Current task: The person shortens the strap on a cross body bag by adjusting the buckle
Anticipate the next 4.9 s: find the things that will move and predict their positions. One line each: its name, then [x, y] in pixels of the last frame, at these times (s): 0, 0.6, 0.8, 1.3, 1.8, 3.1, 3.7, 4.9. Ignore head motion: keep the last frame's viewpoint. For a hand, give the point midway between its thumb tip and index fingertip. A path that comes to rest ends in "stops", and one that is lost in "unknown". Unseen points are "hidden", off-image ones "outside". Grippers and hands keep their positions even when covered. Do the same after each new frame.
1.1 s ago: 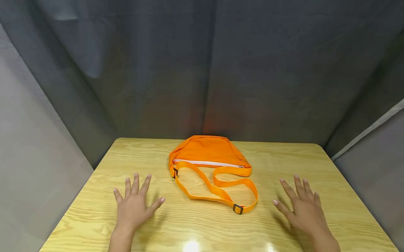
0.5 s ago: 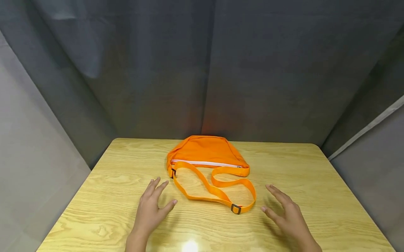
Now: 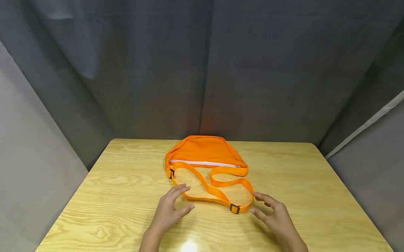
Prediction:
left hand: [199, 195] [222, 199] [229, 198] [237, 203] [238, 207] [227, 204] [225, 205] [221, 210]
right hand: [256, 199] [247, 201] [245, 202] [244, 204] [246, 207] [240, 206] [235, 203] [234, 205]

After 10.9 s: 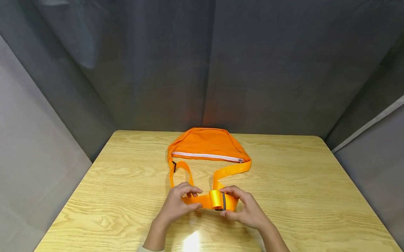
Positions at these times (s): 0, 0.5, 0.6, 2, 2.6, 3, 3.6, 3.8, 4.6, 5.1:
left hand: [207, 197] [205, 200] [203, 200] [210, 197] [212, 198] [207, 196] [222, 202] [218, 201] stops
right hand: [226, 200] [227, 203] [227, 203] [230, 200] [227, 202] [231, 200] [226, 201] [230, 201] [234, 198] [230, 199]

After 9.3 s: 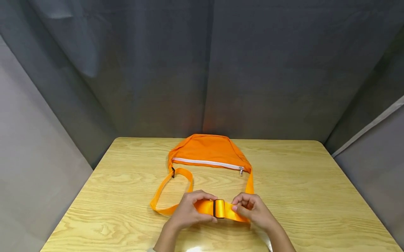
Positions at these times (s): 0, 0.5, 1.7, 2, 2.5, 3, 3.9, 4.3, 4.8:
left hand: [222, 208] [222, 207] [207, 204] [204, 203] [194, 204] [212, 205] [216, 203] [210, 202] [219, 206]
right hand: [238, 205] [229, 205] [228, 204] [230, 205] [234, 206] [228, 207] stops

